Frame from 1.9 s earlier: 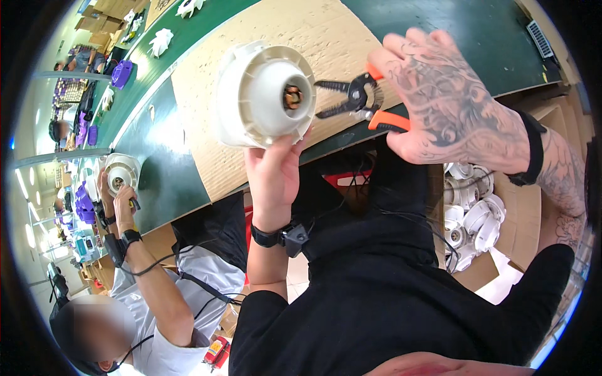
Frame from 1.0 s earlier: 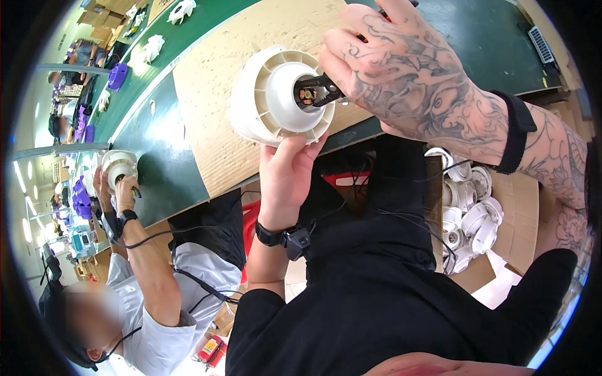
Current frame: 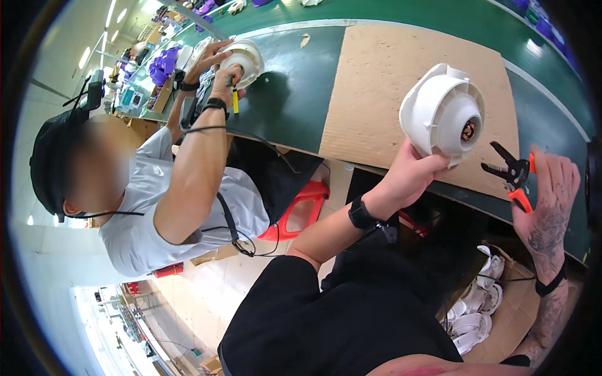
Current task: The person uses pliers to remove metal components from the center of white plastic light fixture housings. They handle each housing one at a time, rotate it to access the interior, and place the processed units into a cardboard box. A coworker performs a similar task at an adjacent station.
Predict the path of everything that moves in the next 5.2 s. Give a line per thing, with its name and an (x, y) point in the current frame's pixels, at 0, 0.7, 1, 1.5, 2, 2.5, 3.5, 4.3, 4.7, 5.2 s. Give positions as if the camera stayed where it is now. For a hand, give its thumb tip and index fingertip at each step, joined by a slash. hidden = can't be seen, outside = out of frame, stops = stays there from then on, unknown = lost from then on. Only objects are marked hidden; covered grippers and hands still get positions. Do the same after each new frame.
orange-handled black pliers: (520, 175) (494, 148) (484, 144) (485, 144) (486, 149) (467, 205) (477, 180) (480, 193) (467, 232) (466, 222)
white plastic housing with purple inside: (442, 116) (436, 120) (430, 123) (433, 121) (427, 122) (430, 131) (440, 130) (464, 136) (463, 154) (470, 150)
small copper-coil motor: (468, 131) (457, 132) (453, 136) (457, 135) (454, 135) hidden hidden hidden hidden (469, 186)
left hand: (446, 161)/(445, 126) (433, 158)/(439, 130) (430, 163)/(436, 135) (434, 164)/(438, 135) (434, 165)/(434, 135) (416, 167)/(417, 134) (436, 164)/(430, 128) (458, 179)/(437, 114) (440, 177)/(427, 125) (451, 156)/(438, 121)
right hand: (528, 197)/(534, 149) (519, 171)/(508, 118) (515, 169)/(501, 117) (514, 170)/(504, 122) (500, 182)/(501, 138) (470, 237)/(452, 204) (476, 208)/(489, 175) (474, 218)/(498, 188) (471, 267)/(441, 236) (468, 254)/(447, 228)

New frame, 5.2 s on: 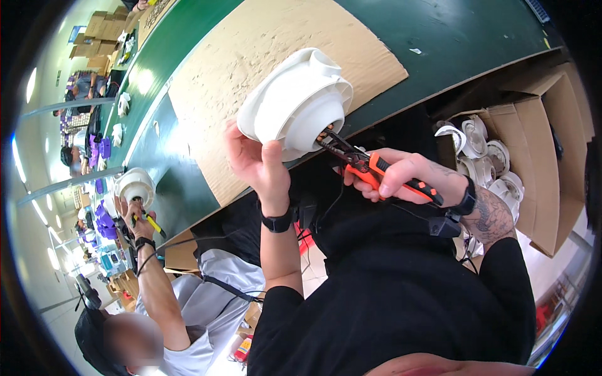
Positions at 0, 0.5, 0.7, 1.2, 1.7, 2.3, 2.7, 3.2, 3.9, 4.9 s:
orange-handled black pliers: (363, 162) (394, 140) (370, 92) (345, 92) (343, 91) (345, 91) (345, 87) (348, 88) (360, 162) hidden
white plastic housing with purple inside: (295, 103) (290, 89) (282, 93) (283, 96) (280, 96) (257, 83) (252, 83) (258, 74) (266, 92) (394, 162)
small copper-coil motor: (325, 135) (309, 98) (302, 97) (304, 99) (306, 97) (300, 84) (294, 83) (300, 79) hidden hidden
left hand: (267, 142)/(248, 114) (264, 88)/(245, 80) (249, 83)/(244, 80) (250, 92)/(241, 90) (255, 91)/(237, 95) (273, 97)/(215, 102) (268, 94)/(208, 104) (270, 91)/(206, 95) (243, 136)/(196, 121) (348, 222)/(337, 247)
right hand: (386, 194)/(353, 180) (417, 161)/(394, 112) (412, 105)/(382, 57) (383, 94)/(345, 56) (393, 102)/(348, 52) (374, 125)/(356, 86) (371, 114)/(355, 77) (375, 120)/(358, 89) (369, 197)/(331, 162) (429, 197)/(390, 162)

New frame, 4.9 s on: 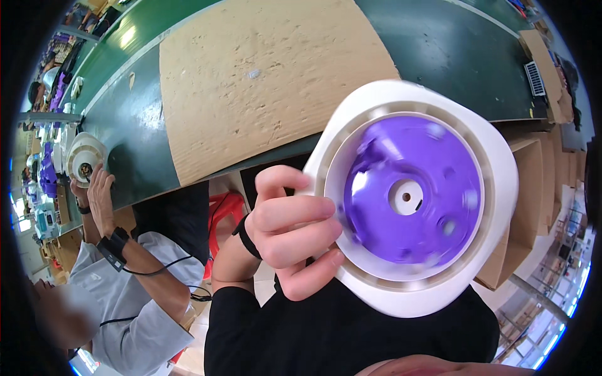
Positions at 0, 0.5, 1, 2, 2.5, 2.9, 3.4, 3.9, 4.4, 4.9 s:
orange-handled black pliers: hidden hidden hidden (367, 171) (314, 0) (275, 17) (280, 13) (283, 13) (283, 15) (281, 23)
white plastic housing with purple inside: (410, 197) (408, 217) (395, 178) (295, 86) outside (223, 11) (227, 12) (231, 12) (228, 10) (216, 3)
small copper-coil motor: hidden hidden hidden hidden outside (245, 13) (247, 11) (250, 11) (254, 11) (248, 9)
left hand: (349, 242)/(347, 267) (383, 270)/(395, 299) (340, 222)/(323, 221) (294, 140)/(241, 81) (258, 4)/outside (222, 15)/(191, 9) (214, 14)/(195, 9) (214, 15)/(204, 8) (223, 16)/(197, 10) (221, 18)/(178, 14)
right hand: (403, 228)/(373, 189) (403, 236)/(382, 191) (386, 219)/(385, 171) (381, 206)/(343, 180) (335, 29)/outside (295, 32)/(293, 9) (293, 27)/(301, 2) (292, 28)/outside (299, 32)/(302, 2) (289, 43)/(294, 24)

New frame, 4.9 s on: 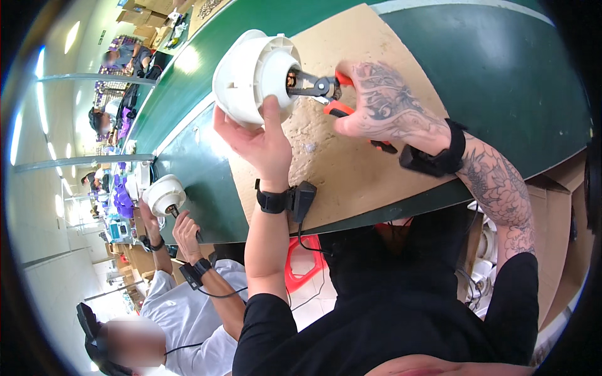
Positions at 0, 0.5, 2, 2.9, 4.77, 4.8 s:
orange-handled black pliers: (332, 89) (329, 102) (336, 75) (341, 13) (333, 80) (333, 80)
white plastic housing with purple inside: (256, 78) (242, 76) (185, 115) (293, 88) (272, 105) (272, 104)
small copper-coil motor: (292, 81) (282, 82) (192, 105) (299, 85) (296, 98) (296, 98)
left hand: (266, 97)/(220, 94) (259, 102)/(205, 101) (190, 116)/(177, 118) (260, 93)/(264, 80) (259, 103)/(239, 99) (258, 103)/(238, 99)
right hand: (345, 115)/(347, 87) (341, 128)/(331, 116) (347, 102)/(347, 72) (363, 44)/(342, 8) (370, 75)/(333, 40) (373, 74)/(335, 40)

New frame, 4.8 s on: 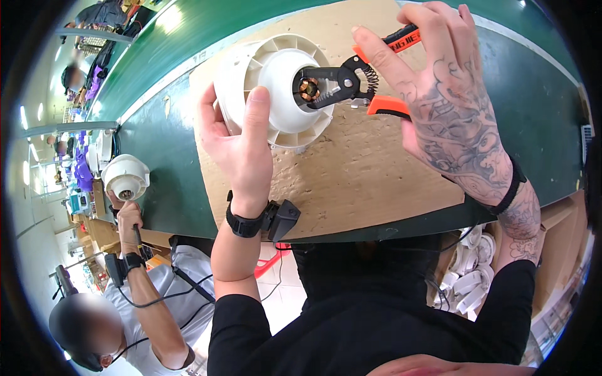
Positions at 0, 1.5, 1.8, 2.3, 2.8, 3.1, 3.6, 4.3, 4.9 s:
orange-handled black pliers: (362, 80) (347, 95) (347, 86) (421, 39) (383, 15) outside (398, 29) (387, 68) (407, 57)
white plastic housing with purple inside: (274, 91) (241, 83) (249, 81) (155, 102) (268, 70) (296, 62) (300, 58) (238, 5) outside
small copper-coil motor: (309, 89) (298, 83) (303, 82) (396, 19) (341, 7) outside (304, 6) stops
left hand: (259, 87)/(228, 75) (268, 101)/(200, 83) (272, 95)/(212, 72) (152, 108)/(134, 105) (231, 75)/(234, 63) (258, 74)/(266, 76) (263, 75)/(257, 71) (221, 11)/(207, 23) outside
right hand: (408, 86)/(383, 34) (379, 138)/(358, 84) (381, 122)/(367, 64) (420, 75)/(422, 34) (400, 44)/(393, 6) (387, 14)/outside (388, 54)/(382, 14) (393, 113)/(390, 52) (394, 93)/(404, 39)

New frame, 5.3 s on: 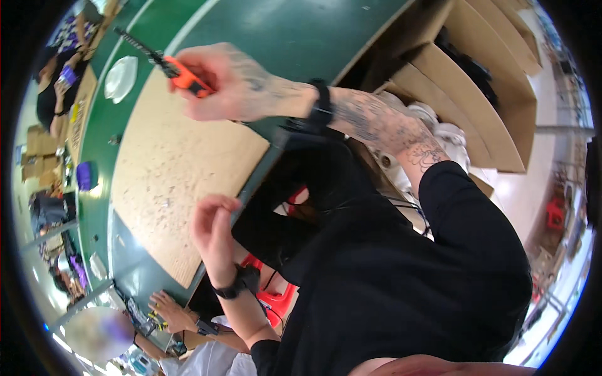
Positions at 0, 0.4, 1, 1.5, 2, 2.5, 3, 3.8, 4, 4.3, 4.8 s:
orange-handled black pliers: (177, 71) (439, 136) (413, 175) (414, 165) (436, 154) (284, 218) (140, 84) (173, 81) (168, 110) (170, 76) (169, 86)
white plastic housing with red wires: hidden hidden hidden hidden (417, 172) (235, 173) (124, 154) (149, 146) (147, 151) (146, 148) (171, 141)
left hand: (226, 207)/(226, 200) (320, 208)/(323, 202) (327, 210)/(328, 206) (331, 206)/(332, 202) (332, 205)/(334, 200) (181, 164)/(245, 129) (109, 186)/(113, 158) (130, 175)/(137, 152) (127, 181)/(132, 159) (145, 169)/(131, 158) (160, 157)/(147, 146)
right hand: (193, 116)/(185, 92) (429, 158)/(437, 127) (412, 191)/(411, 162) (417, 181)/(415, 161) (437, 171)/(433, 149) (299, 211)/(247, 204) (146, 115)/(135, 84) (182, 95)/(168, 77) (192, 96)/(157, 87) (172, 94)/(163, 78) (178, 113)/(175, 99)

